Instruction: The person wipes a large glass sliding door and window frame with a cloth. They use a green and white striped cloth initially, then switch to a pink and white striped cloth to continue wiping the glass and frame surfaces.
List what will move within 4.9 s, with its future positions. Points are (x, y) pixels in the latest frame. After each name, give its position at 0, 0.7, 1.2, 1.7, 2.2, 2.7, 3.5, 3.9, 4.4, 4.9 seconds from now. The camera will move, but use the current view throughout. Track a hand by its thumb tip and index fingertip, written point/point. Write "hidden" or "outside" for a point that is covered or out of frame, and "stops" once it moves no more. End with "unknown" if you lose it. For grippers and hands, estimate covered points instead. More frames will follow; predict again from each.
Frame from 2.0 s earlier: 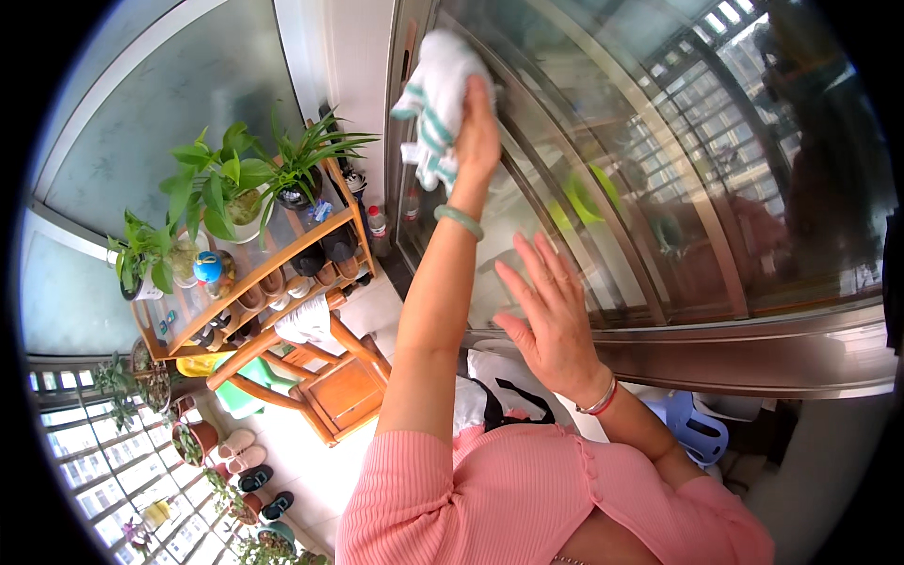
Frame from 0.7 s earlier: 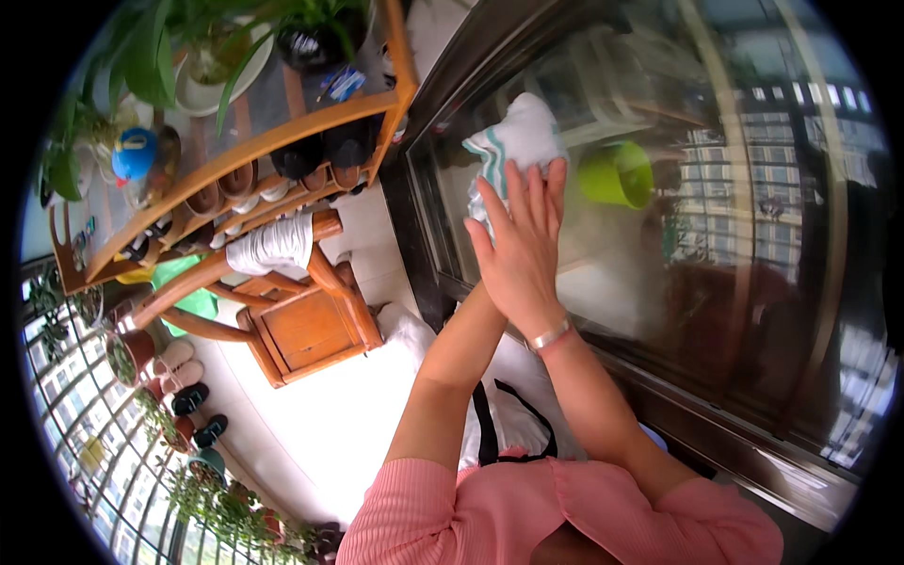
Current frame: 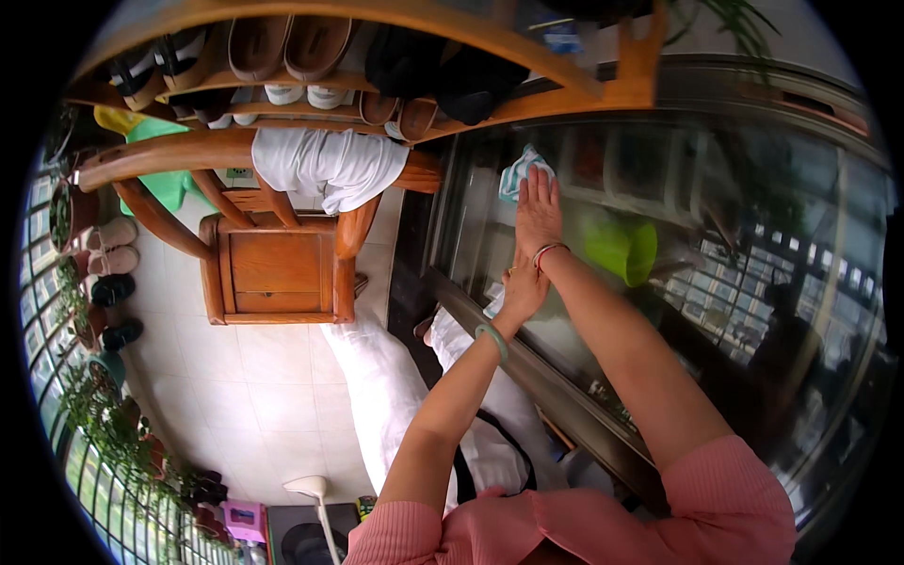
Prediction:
green and white striped cloth: (523, 177) (451, 236) (484, 303) (674, 294) outside (790, 539) (651, 546) outside outside outside
left hand: (549, 268)/(540, 246) (489, 270)/(479, 256) (538, 342)/(527, 326) (670, 425)/(679, 400) outside (696, 525)/(713, 535) (638, 556)/(645, 545) outside outside outside
right hand: (523, 202)/(526, 179) (459, 242)/(456, 231) (497, 306)/(491, 303) (674, 324)/(673, 307) unknown

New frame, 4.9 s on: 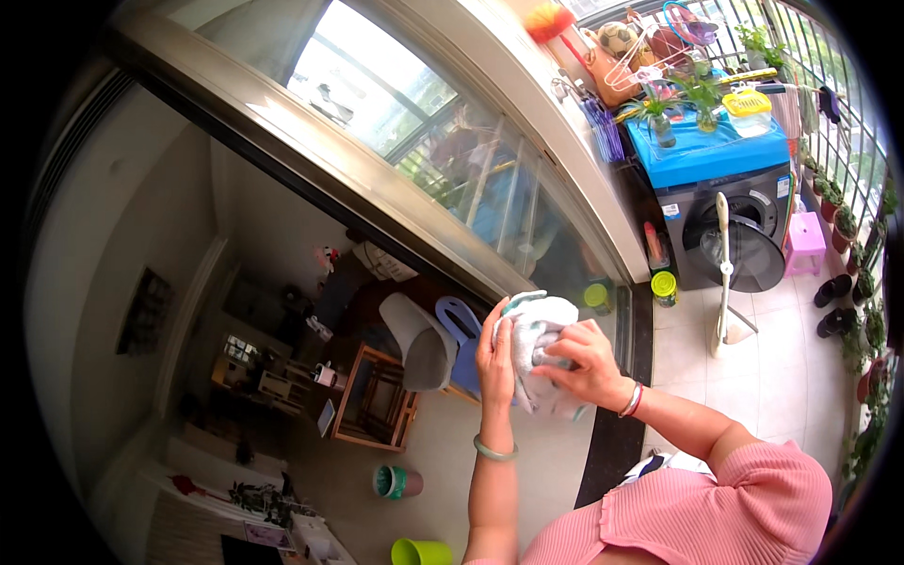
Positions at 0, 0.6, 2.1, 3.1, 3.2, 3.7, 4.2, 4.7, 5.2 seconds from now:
green and white striped cloth: (540, 346) (482, 171) (342, 69) (310, 66) (311, 65) (402, 114) (356, 14) (478, 115) (381, 35)
left hand: (502, 321)/(506, 305) (496, 215)/(461, 211) (433, 219)/(396, 194) (436, 206)/(398, 195) (436, 201)/(399, 191) (456, 116)/(427, 95) (408, 53)/(383, 28) (501, 115)/(480, 89) (469, 71)/(447, 38)
right hand: (539, 375)/(551, 354) (479, 141)/(470, 130) (325, 57)/(316, 35) (287, 56)/(274, 31) (285, 51)/(278, 24) (412, 142)/(390, 120) (354, 28)/(355, 5) (474, 134)/(470, 111) (370, 23)/(374, 1)

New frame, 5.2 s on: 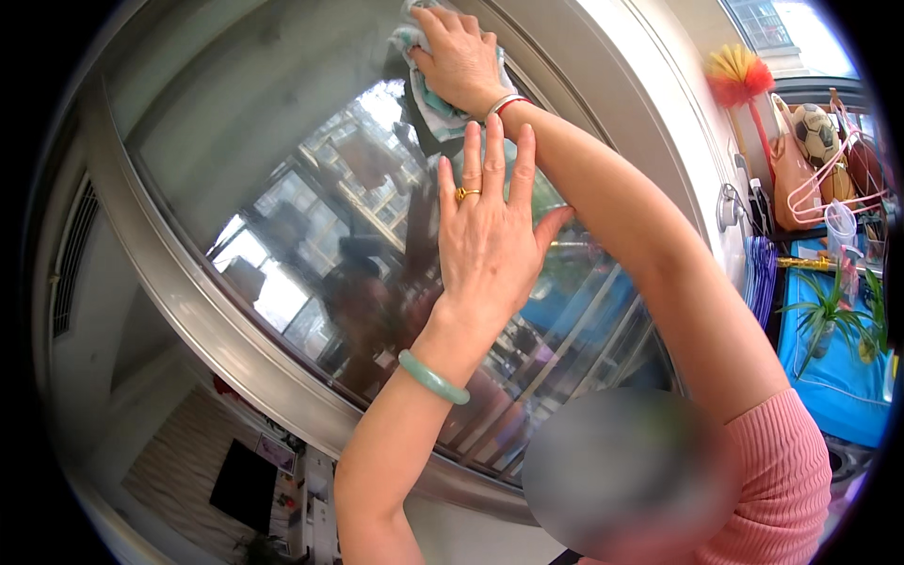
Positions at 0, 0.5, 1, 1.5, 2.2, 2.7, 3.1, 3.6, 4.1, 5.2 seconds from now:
green and white striped cloth: (438, 78) (640, 285) (561, 309) (568, 301) (517, 471) (403, 457) (507, 546) (444, 482) (446, 442) (477, 421)
left hand: (566, 212)/(532, 130) (637, 353)/(629, 299) (576, 431)/(565, 384) (417, 468)/(350, 465) (386, 495)/(361, 465) (368, 512)/(374, 461) (431, 506)/(441, 481) (441, 470)/(456, 467) (453, 453)/(473, 428) (458, 475)/(450, 444)
right hand: (417, 54)/(421, 13) (622, 298)/(649, 275) (543, 328)/(558, 282) (533, 274)/(542, 229) (545, 483)/(509, 466) (433, 473)/(399, 465) (528, 560)/(505, 533) (432, 498)/(445, 462) (441, 447)/(428, 428) (393, 474)/(330, 453)

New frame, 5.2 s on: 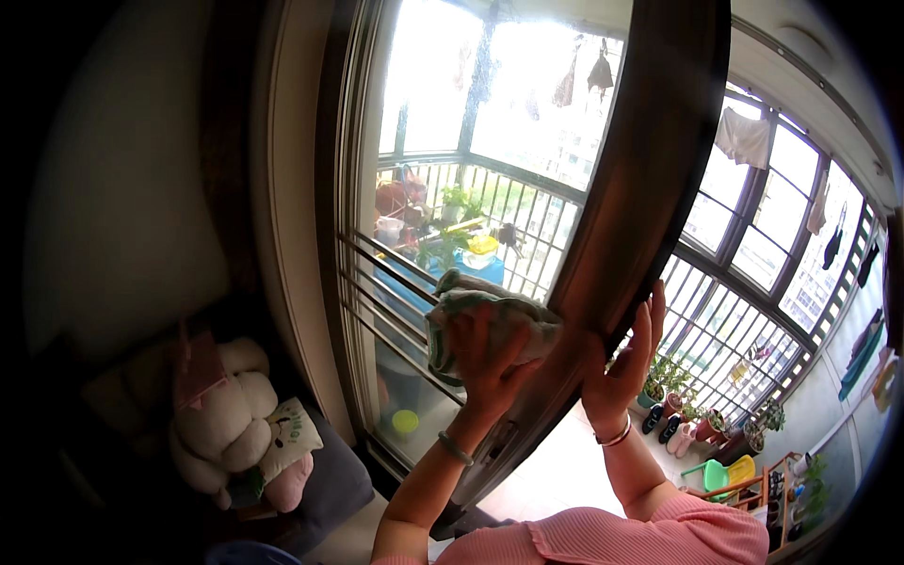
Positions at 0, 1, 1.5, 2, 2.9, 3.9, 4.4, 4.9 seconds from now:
green and white striped cloth: (487, 322) (501, 171) (472, 233) (430, 48) (391, 37) (381, 293) (347, 269) (345, 255)
metal-framed glass sliding door: (487, 212) (487, 212) (487, 212) (487, 212) (487, 212) (501, 238) (493, 250) (523, 348)
left hand: (538, 358)/(524, 326) (541, 221)/(565, 195) (517, 278)/(541, 251) (474, 79)/(475, 42) (415, 56)/(408, 30) (371, 313)/(381, 297) (341, 292)/(344, 268) (349, 268)/(339, 242)
right hand: (591, 335)/(641, 299) (609, 332)/(668, 312) (539, 268)/(553, 215) (465, 61)/(444, 18) (409, 34)/(391, 23) (502, 404)/(510, 413) (522, 411)/(528, 422) (570, 437)/(576, 448)

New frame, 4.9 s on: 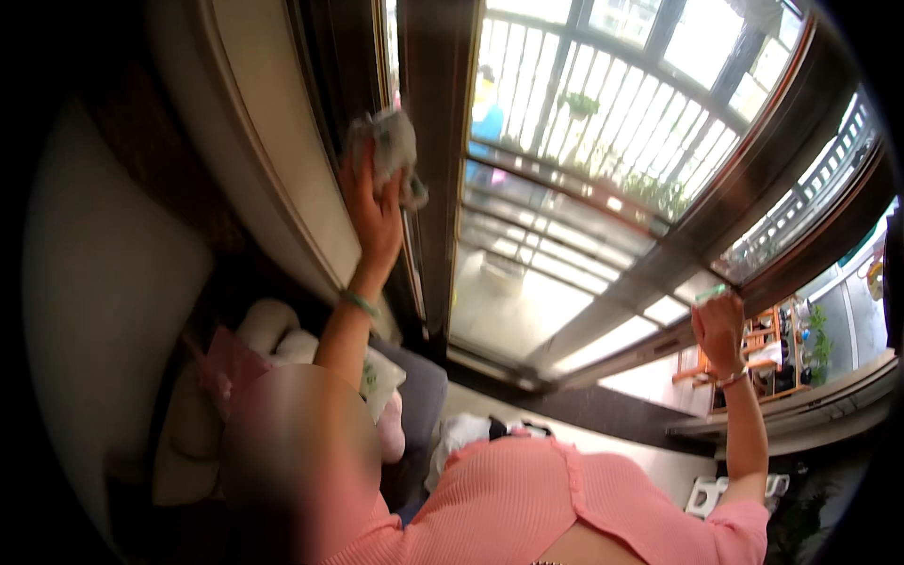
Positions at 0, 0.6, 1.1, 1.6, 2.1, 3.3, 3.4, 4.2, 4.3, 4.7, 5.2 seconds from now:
green and white striped cloth: (388, 153) (496, 175) (504, 102) outside (453, 73) outside outside (634, 69) (656, 26) outside (575, 93)
metal-framed glass sliding door: (614, 212) (734, 135) (775, 200) (802, 237) (808, 247) stops
left hand: (398, 169)/(373, 138) (495, 203)/(494, 170) (525, 140)/(557, 122) unknown
right hand: (696, 309)/(704, 319) (614, 214)/(605, 176) (621, 191)/(613, 157) (668, 144)/(661, 107) (520, 79)/(488, 25) (663, 107)/(678, 108) (675, 114)/(687, 103) unknown

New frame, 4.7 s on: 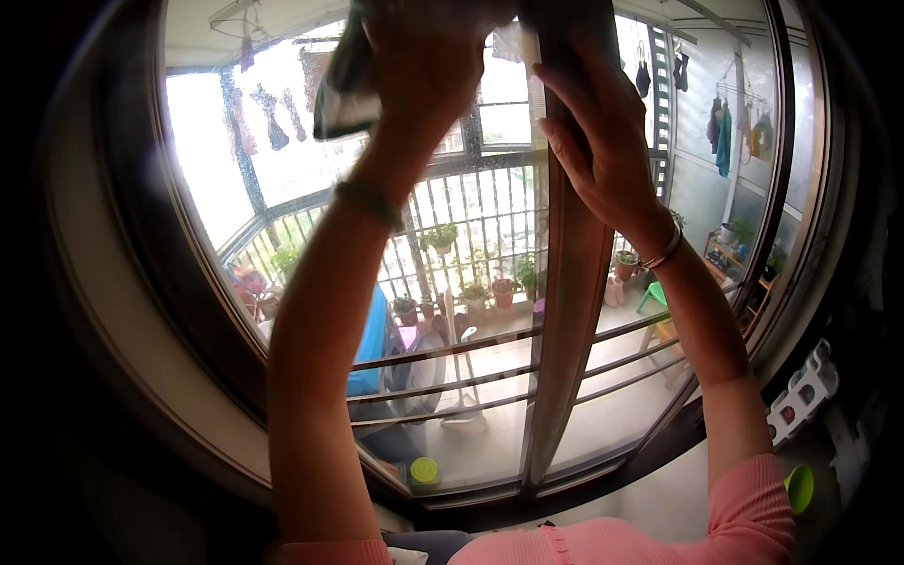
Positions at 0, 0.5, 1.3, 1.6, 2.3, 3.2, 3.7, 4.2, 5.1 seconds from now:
green and white striped cloth: (381, 56) (418, 291) (430, 376) (422, 247) (479, 327) (251, 263) (330, 378) (283, 274) (403, 273)
left hand: (480, 22)/outside (479, 320)/(488, 293) (449, 404)/(455, 382) (442, 276)/(459, 242) (511, 343)/(536, 315) (265, 288)/(253, 252) (351, 382)/(333, 366) (320, 240)/(312, 210) (443, 248)/(460, 216)
right hand: (551, 120)/(540, 72) (452, 324)/(444, 254) (473, 408)/(442, 401) (482, 281)/(448, 254) (554, 239)/(519, 196) (370, 302)/(315, 296) (394, 369)/(347, 359) (439, 296)/(402, 278) (606, 296)/(606, 265)

